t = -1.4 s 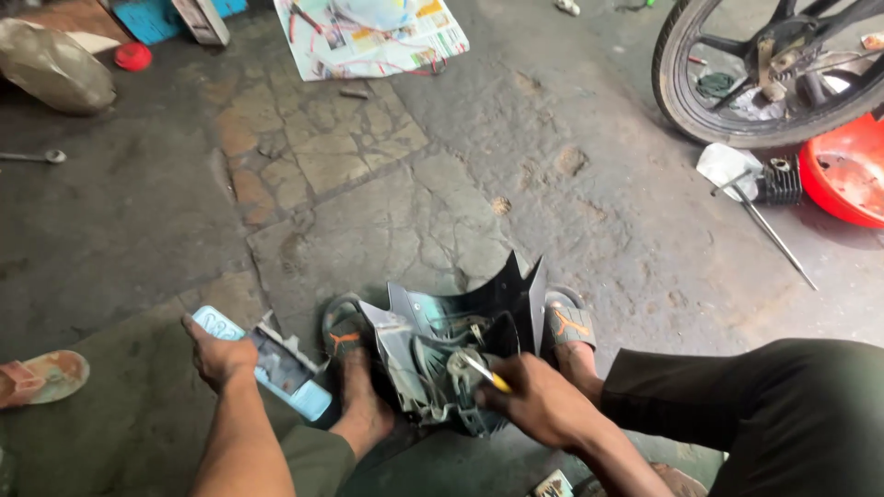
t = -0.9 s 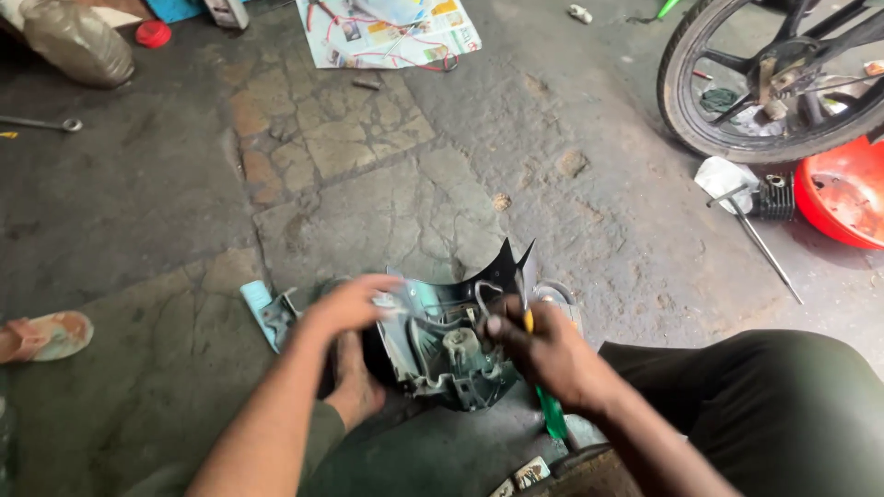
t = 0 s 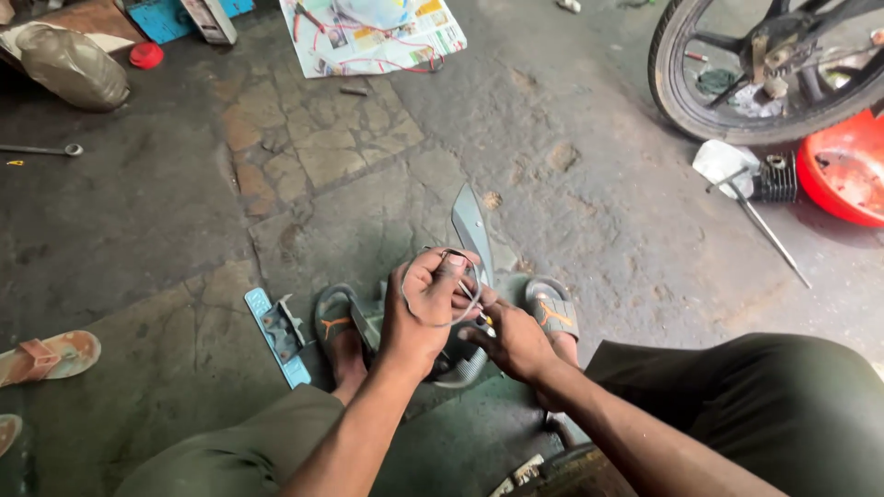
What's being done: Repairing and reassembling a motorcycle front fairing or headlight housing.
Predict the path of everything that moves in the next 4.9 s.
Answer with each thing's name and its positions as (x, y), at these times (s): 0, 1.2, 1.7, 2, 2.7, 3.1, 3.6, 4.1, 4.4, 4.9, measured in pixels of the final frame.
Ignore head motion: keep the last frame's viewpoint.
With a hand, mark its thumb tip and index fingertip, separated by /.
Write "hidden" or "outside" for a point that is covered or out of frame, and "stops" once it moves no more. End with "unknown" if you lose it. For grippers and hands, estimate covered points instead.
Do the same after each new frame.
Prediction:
black motorcycle headlight housing: (449, 324) (488, 321) (450, 344) (439, 347) (449, 354) (461, 361) (457, 361) (446, 362) (457, 354) (448, 360)
green-handled screwdriver with yellow shaft: (495, 331) (574, 285) (537, 309) (524, 301) (518, 298) (528, 290) (538, 298) (562, 286) (546, 299) (534, 297)
long grey tie wire: (442, 287) (452, 279) (450, 338) (439, 343) (442, 351) (426, 334) (453, 334) (432, 342) (379, 311) (372, 314)
left hand: (456, 256)/(475, 262) (476, 295)/(448, 233) (468, 295)/(456, 277) (462, 290)/(459, 273) (453, 279)/(455, 271) (475, 297)/(467, 280) (465, 304)/(467, 289) (468, 297)/(462, 281) (462, 295)/(454, 284) (451, 286)/(445, 277)
right hand: (468, 339)/(477, 322) (525, 243)/(510, 243) (490, 287)/(489, 290) (483, 282)/(489, 277) (478, 289)/(478, 274) (484, 289)/(484, 282) (498, 291)/(495, 286) (525, 286)/(512, 258) (497, 273)/(491, 265) (485, 293)/(485, 290)

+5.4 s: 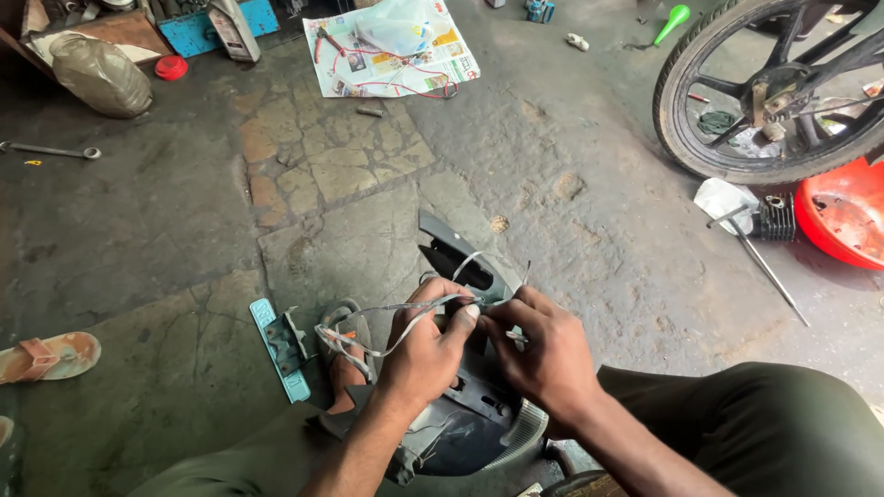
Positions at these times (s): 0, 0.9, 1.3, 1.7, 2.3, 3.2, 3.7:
black motorcycle headlight housing: (463, 384) (471, 375) (485, 379) (484, 357) (446, 343) (464, 332) (466, 345)
green-handled screwdriver with yellow shaft: (522, 335) (524, 324) (524, 327) (567, 347) (690, 286) (729, 286) (761, 286)
long grey tie wire: (391, 324) (392, 321) (417, 351) (409, 308) hidden hidden hidden
short piece of tie wire: hidden hidden hidden hidden hidden (497, 267) (774, 176)
left hand: (472, 308)/(465, 298) (470, 304)/(468, 295) (496, 327)/(481, 315) (460, 295)/(454, 286) (427, 294)/(426, 248) (445, 302)/(419, 224) (457, 310)/(429, 235)
right hand: (485, 327)/(488, 318) (500, 317)/(505, 306) (496, 332)/(511, 315) (526, 288)/(527, 295) (738, 224)/(737, 235) (479, 315)/(482, 261) (731, 184)/(751, 172)

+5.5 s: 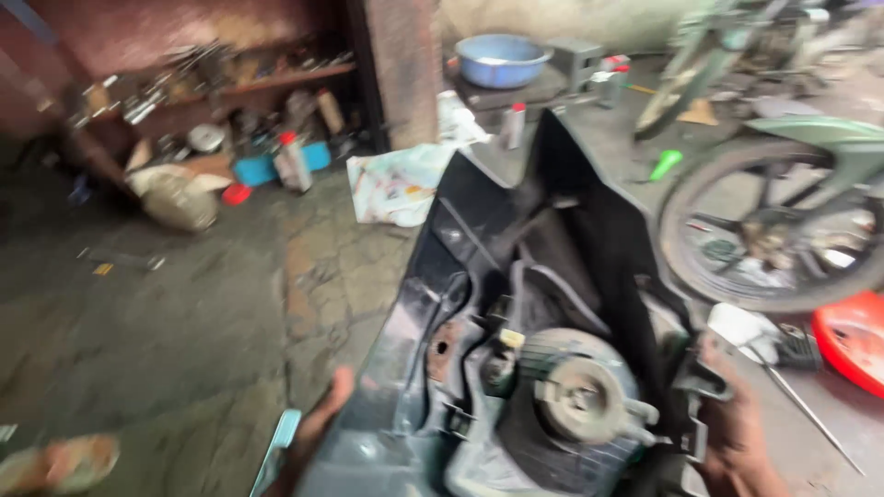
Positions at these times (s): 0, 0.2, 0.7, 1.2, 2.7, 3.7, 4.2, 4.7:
black motorcycle headlight housing: (532, 352) (531, 376) (486, 383) (476, 378) (510, 387) (445, 436) (425, 462) outside
green-handled screwdriver with yellow shaft: hidden hidden (634, 437) (594, 395) (543, 393) (559, 414) (550, 416) (544, 439)
left hand: (380, 486)/(401, 457) (405, 452)/(424, 407) (411, 427)/(417, 369) (405, 422)/(402, 368) (441, 413)/(424, 368) (398, 414)/(386, 393) outside/(368, 481) outside
right hand: (719, 355)/(690, 342) (680, 359)/(658, 356) (627, 338)/(609, 349) (582, 387)/(564, 387) (531, 369)/(522, 370) (554, 413)/(543, 415) (544, 427)/(548, 418) (539, 435)/(534, 435)

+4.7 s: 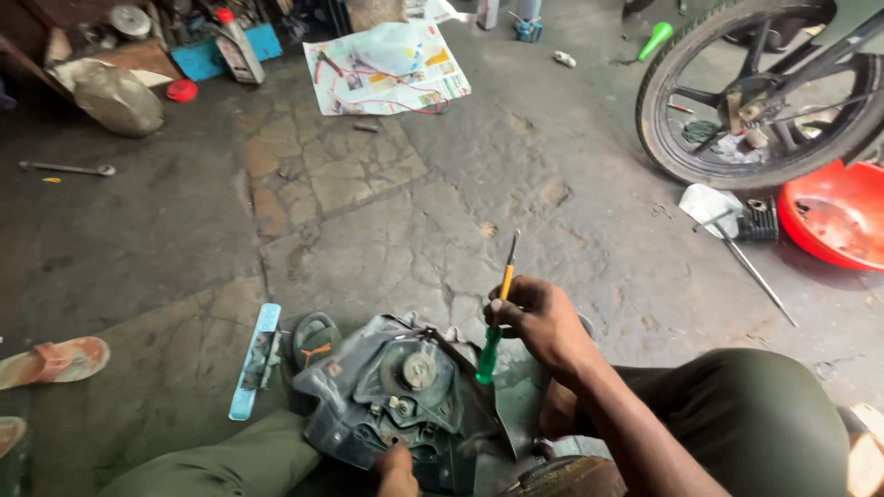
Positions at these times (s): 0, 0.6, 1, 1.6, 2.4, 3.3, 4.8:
black motorcycle headlight housing: (401, 400) (422, 409) (422, 409) (422, 409) (422, 409) (407, 333) (457, 354)
green-handled screwdriver with yellow shaft: (500, 304) (511, 298) (470, 302) (464, 335) (494, 298) (504, 355) (565, 337)
left hand: (391, 396)/(369, 401) (475, 330)/(488, 336) (416, 301)/(426, 288) (424, 337)/(440, 333) (374, 330)/(370, 311) (342, 359)/(327, 371) (441, 316)/(407, 302)
right hand: (495, 300)/(492, 301) (533, 270)/(523, 277) (486, 314)/(475, 289) (484, 344)/(462, 326) (496, 322)/(480, 295) (471, 321)/(484, 327) (524, 324)/(533, 305)

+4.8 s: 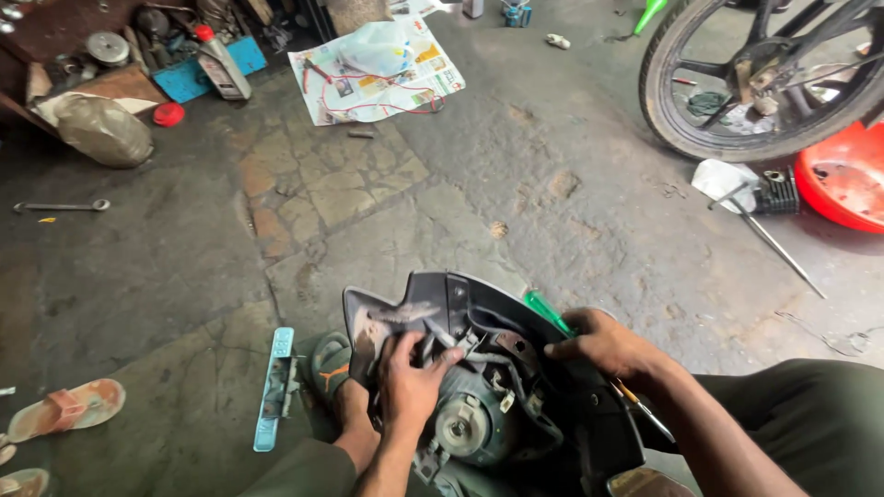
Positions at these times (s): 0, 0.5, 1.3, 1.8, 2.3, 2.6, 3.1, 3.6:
black motorcycle headlight housing: (483, 393) (490, 386) (479, 396) (463, 384) (467, 383) (469, 386) (462, 379) (461, 362)
green-handled screwdriver with yellow shaft: (597, 362) (610, 353) (556, 324) (500, 364) (494, 370) (489, 371) (491, 368) (495, 343)
left hand: (462, 351)/(423, 337) (447, 326)/(424, 291) (406, 339)/(406, 324) (400, 333)/(409, 309) (412, 313)/(418, 296) (418, 306)/(419, 294) (416, 300)/(417, 290) (419, 290)/(423, 279)
right hand: (552, 352)/(558, 327) (560, 347)/(559, 318) (534, 327)/(545, 321) (533, 361)/(526, 348) (528, 384)/(517, 373) (515, 383)/(505, 374) (513, 378)/(506, 370) (512, 350)/(509, 337)

